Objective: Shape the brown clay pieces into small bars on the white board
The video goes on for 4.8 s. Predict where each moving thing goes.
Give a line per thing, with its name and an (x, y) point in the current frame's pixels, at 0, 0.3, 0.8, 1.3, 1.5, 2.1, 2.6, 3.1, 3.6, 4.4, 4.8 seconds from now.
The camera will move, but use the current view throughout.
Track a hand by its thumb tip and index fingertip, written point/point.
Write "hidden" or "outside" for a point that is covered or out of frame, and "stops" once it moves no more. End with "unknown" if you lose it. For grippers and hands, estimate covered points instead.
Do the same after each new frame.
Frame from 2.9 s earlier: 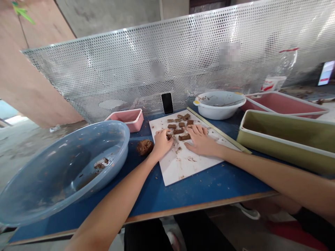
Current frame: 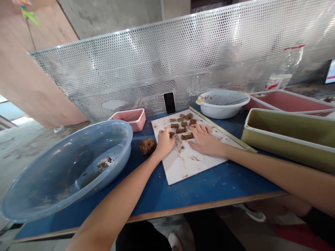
left hand: (172, 136)/(173, 127) (172, 135)/(172, 127) (172, 136)/(173, 128) (172, 137)/(172, 129) (172, 137)/(173, 129) (172, 137)/(173, 128) (175, 135)/(176, 133) (173, 133)/(176, 136) (174, 133)/(176, 138) (176, 134)/(178, 129) (175, 135)/(175, 128)

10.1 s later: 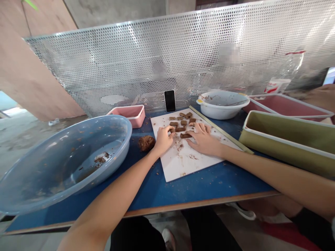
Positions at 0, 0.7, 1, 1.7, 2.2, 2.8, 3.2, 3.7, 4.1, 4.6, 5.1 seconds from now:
left hand: (172, 133)/(175, 129) (172, 133)/(175, 129) (172, 134)/(175, 129) (171, 134)/(175, 129) (172, 133)/(175, 129) (172, 134)/(175, 129) (172, 134)/(175, 130) (172, 133)/(173, 129) (174, 136)/(172, 127) (169, 130)/(173, 129) (174, 127)/(170, 137)
right hand: (187, 140)/(186, 135) (186, 141)/(185, 134) (186, 140)/(186, 135) (186, 141)/(185, 135) (186, 141)/(185, 135) (186, 141)/(185, 136) (191, 135)/(189, 134) (199, 127)/(193, 125) (197, 129)/(192, 128) (196, 131)/(191, 125) (194, 133)/(191, 130)

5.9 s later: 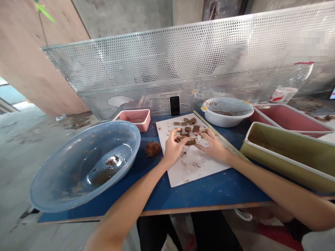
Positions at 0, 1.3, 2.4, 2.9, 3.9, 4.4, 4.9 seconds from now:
small brown clay piece: (178, 139) (204, 149) (202, 148) (210, 136) (208, 141) (191, 132) (198, 99)
left hand: (187, 138)/(180, 130) (203, 145)/(198, 158) (201, 144)/(197, 155) (202, 155)/(203, 154) (183, 143)/(185, 135) (182, 121)/(189, 118) (189, 88)/(206, 83)
right hand: (196, 144)/(193, 134) (200, 152)/(205, 154) (201, 151)/(200, 151) (208, 135)/(208, 141) (204, 140)/(208, 147) (196, 140)/(189, 126) (201, 82)/(196, 60)

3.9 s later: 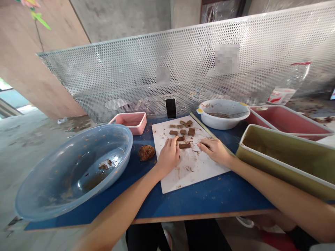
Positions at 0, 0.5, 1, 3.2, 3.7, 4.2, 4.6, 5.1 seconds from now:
small brown clay piece: (202, 144) (183, 136) (188, 102) hidden (179, 107) (197, 115) (197, 115) hidden
left hand: (176, 147)/(179, 138) (174, 124)/(181, 122) (179, 91)/(196, 86) (174, 92)/(176, 85) (165, 91)/(171, 83) (182, 97)/(186, 83) (187, 100)/(188, 86) unknown
right hand: (197, 144)/(202, 151) (188, 144)/(181, 130) (188, 85)/(184, 63) (186, 114)/(163, 74) (189, 100)/(175, 70) (231, 72)/(212, 56) (224, 77)/(205, 68) (202, 89)/(185, 83)

